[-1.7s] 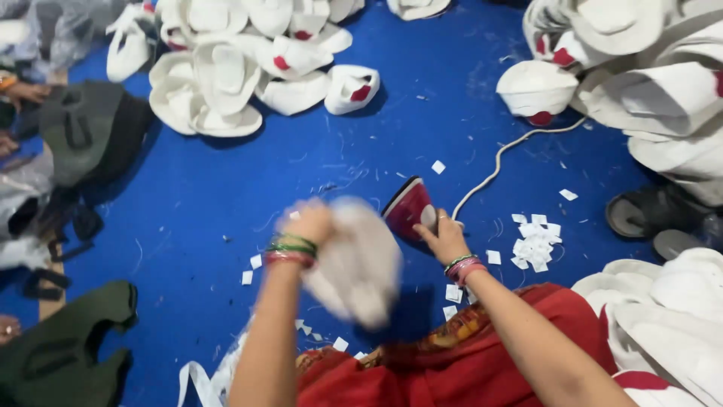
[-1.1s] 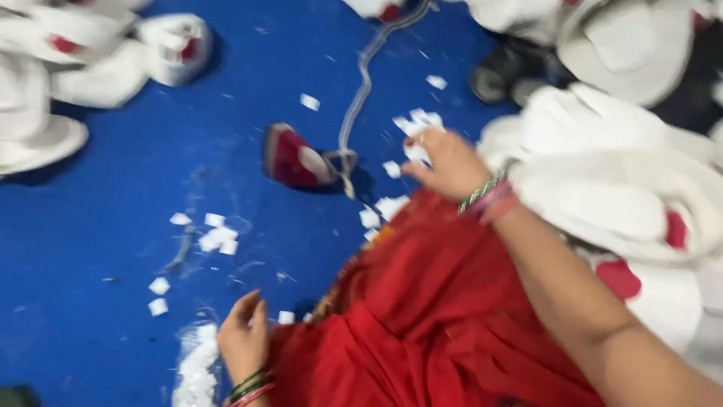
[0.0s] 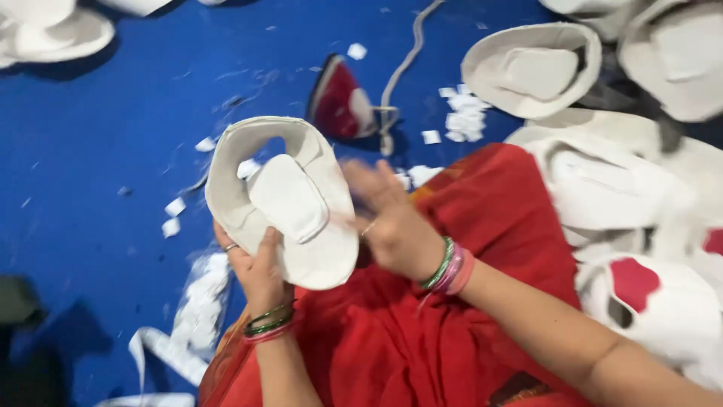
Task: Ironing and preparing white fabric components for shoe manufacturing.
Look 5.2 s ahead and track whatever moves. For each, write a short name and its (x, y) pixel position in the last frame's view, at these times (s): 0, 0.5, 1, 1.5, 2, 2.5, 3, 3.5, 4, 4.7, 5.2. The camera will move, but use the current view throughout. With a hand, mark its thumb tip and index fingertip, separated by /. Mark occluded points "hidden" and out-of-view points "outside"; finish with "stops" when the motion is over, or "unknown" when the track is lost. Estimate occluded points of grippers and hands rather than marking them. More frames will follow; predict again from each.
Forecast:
red and white electric iron: (341, 104) (341, 104) (341, 104) (341, 104) (341, 104) (341, 104) (341, 104) (341, 104) (341, 104) (322, 122) (350, 160)
white fabric shoe upper: (282, 201) (311, 224) (350, 235) (326, 237) (332, 229) (336, 266) (346, 255) (343, 257) (342, 257) (340, 251) (338, 244)
small white square label: hidden hidden hidden hidden hidden (291, 247) (307, 228) (323, 202) (318, 200) (314, 198) hidden
left hand: (277, 227)/(229, 202) (331, 239)/(279, 211) (327, 211)/(320, 225) (233, 254)/(232, 247) (290, 277)/(285, 272) (283, 246)/(282, 241) (303, 225)/(298, 214) (316, 202)/(315, 200) (312, 223)/(310, 204) (312, 225)/(308, 204) (349, 221)/(335, 211)
right hand: (345, 243)/(342, 216) (338, 205)/(316, 213) (360, 255)/(344, 244) (336, 257)/(307, 248) (326, 239)/(315, 234) (330, 273)/(317, 266) (337, 261)/(338, 210) (345, 259)/(336, 204) (344, 253)/(322, 199) (301, 131)/(317, 108) (310, 194)/(318, 164)

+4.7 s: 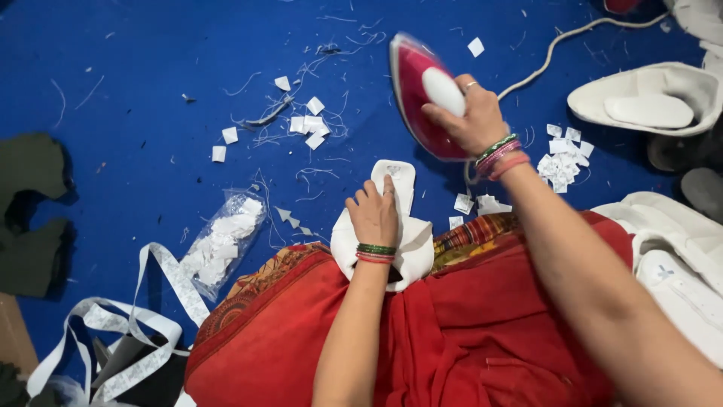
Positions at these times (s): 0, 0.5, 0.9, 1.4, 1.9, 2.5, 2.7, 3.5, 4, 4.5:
red and white electric iron: (432, 97) (432, 151) (401, 137) (399, 154) (399, 147) (399, 151) (400, 148) (397, 149) (395, 154) (392, 147)
left hand: (381, 197)/(384, 174) (425, 210)/(411, 193) (414, 239)/(406, 205) (412, 237)/(407, 203) (414, 234)/(408, 201) stops
right hand: (431, 99)/(454, 82) (394, 165)/(414, 139) (375, 145)/(402, 122) (366, 127)/(388, 108) (376, 142)/(404, 116) (402, 161)/(392, 111) (391, 146)/(399, 114) (395, 150)/(397, 118) (373, 143)/(397, 136) (369, 147)/(395, 130)

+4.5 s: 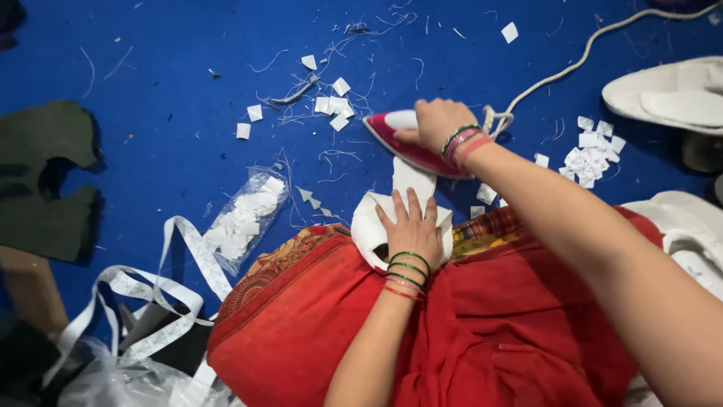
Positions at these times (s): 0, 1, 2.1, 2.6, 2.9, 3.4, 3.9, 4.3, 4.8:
red and white electric iron: (418, 140) (420, 129) (483, 83) stops
white fabric shoe upper: (402, 222) (405, 224) (404, 212) (405, 212) outside hidden hidden hidden hidden
white fabric shoe upper: (669, 97) (669, 97) (669, 97) (669, 97) (669, 97) (669, 97) outside (664, 37) (428, 152)
left hand: (437, 228)/(429, 197) (447, 211)/(415, 164) (444, 231)/(422, 185) (432, 219)/(428, 199) (320, 20)/outside (426, 103)/(385, 1) (330, 196)/(322, 170) (485, 220)/(462, 160) (447, 213)/(363, 157)
right hand: (395, 139)/(421, 123) (401, 135)/(426, 117) (430, 169)/(430, 152) (426, 167)/(425, 167) (598, 115)/(590, 125) (698, 99)/(691, 100) (722, 117)/outside (717, 98)/outside (508, 167)/(459, 154)

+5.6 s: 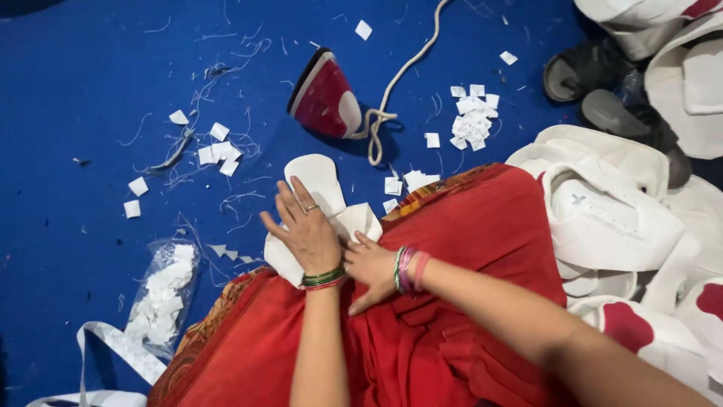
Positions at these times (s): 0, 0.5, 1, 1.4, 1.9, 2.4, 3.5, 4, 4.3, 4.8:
red and white electric iron: (325, 98) (325, 98) (325, 98) (325, 98) (325, 98) (325, 98) (335, 162) (327, 167) (336, 167) (325, 177)
white fabric shoe upper: (322, 224) (327, 228) (321, 234) (315, 241) (315, 244) (315, 248) (313, 256) (318, 252) stops
small white square label: hidden hidden (359, 181) (311, 177) (302, 183) (301, 188) hidden hidden hidden hidden
left hand: (311, 209)/(295, 184) (318, 214)/(317, 198) (325, 222)/(326, 215) (321, 222)/(321, 212) (315, 222)/(305, 193) (314, 220)/(300, 194) (371, 231)/(330, 211) (368, 249)/(341, 220) stops
right hand: (353, 309)/(342, 263) (393, 180)/(391, 168) (364, 173)/(357, 171) (310, 177)/(306, 169) (304, 179)/(291, 171) (314, 177)/(310, 163) (304, 188)/(311, 155) (299, 193)/(310, 167) (316, 196)/(322, 167) (299, 201)/(308, 169)

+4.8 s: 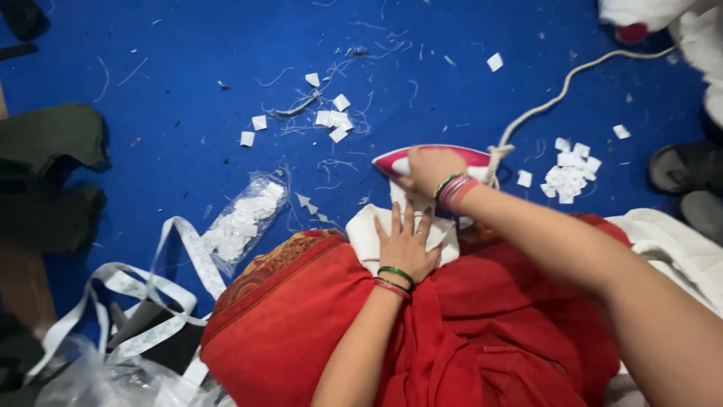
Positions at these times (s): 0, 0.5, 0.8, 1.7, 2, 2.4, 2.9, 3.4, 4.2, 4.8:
red and white electric iron: (436, 165) (439, 160) (433, 121) (488, 117) (482, 118) stops
white fabric shoe upper: (403, 231) (404, 228) (408, 227) (416, 88) hidden hidden hidden hidden hidden hidden
white fabric shoe upper: (686, 288) (686, 288) (686, 288) (686, 288) (686, 288) (697, 281) outside (471, 176) (427, 214) (415, 214)
left hand: (439, 248)/(426, 209) (445, 229)/(418, 192) (450, 214)/(408, 172) (392, 49)/(376, 39) outside (373, 181)/(365, 177) (489, 220)/(484, 170) (448, 200)/(412, 150) (410, 197)/(399, 201) (409, 197)/(401, 172)
right hand: (400, 178)/(418, 155) (409, 170)/(428, 151) (409, 124)/(437, 109) (489, 148)/(513, 127) (555, 191)/(569, 176) (627, 269)/(660, 254) outside (523, 181)/(483, 170) (418, 288)/(415, 248) (407, 296)/(414, 262)

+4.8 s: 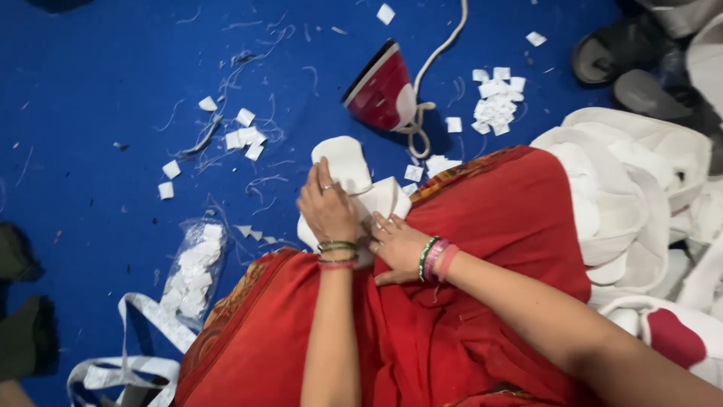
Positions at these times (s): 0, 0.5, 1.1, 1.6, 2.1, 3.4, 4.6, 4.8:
white fabric shoe upper: (352, 203) (348, 207) (349, 203) (344, 206) (344, 208) (343, 218) stops
small white square label: hidden hidden hidden (434, 162) (412, 198) hidden (336, 156) (336, 156)
left hand: (344, 185)/(326, 163) (367, 202)/(358, 184) (367, 197)/(357, 180) (368, 202)/(361, 186) (366, 203)/(358, 186) (368, 202)/(361, 186) (353, 186)/(331, 162) (354, 187)/(332, 163)
right hand: (378, 284)/(375, 246) (457, 125)/(456, 118) (464, 97)/(463, 91) (448, 159)/(446, 139) (429, 197)/(424, 176) (412, 160)/(407, 158) (378, 148)/(392, 143) (380, 117)/(404, 104)

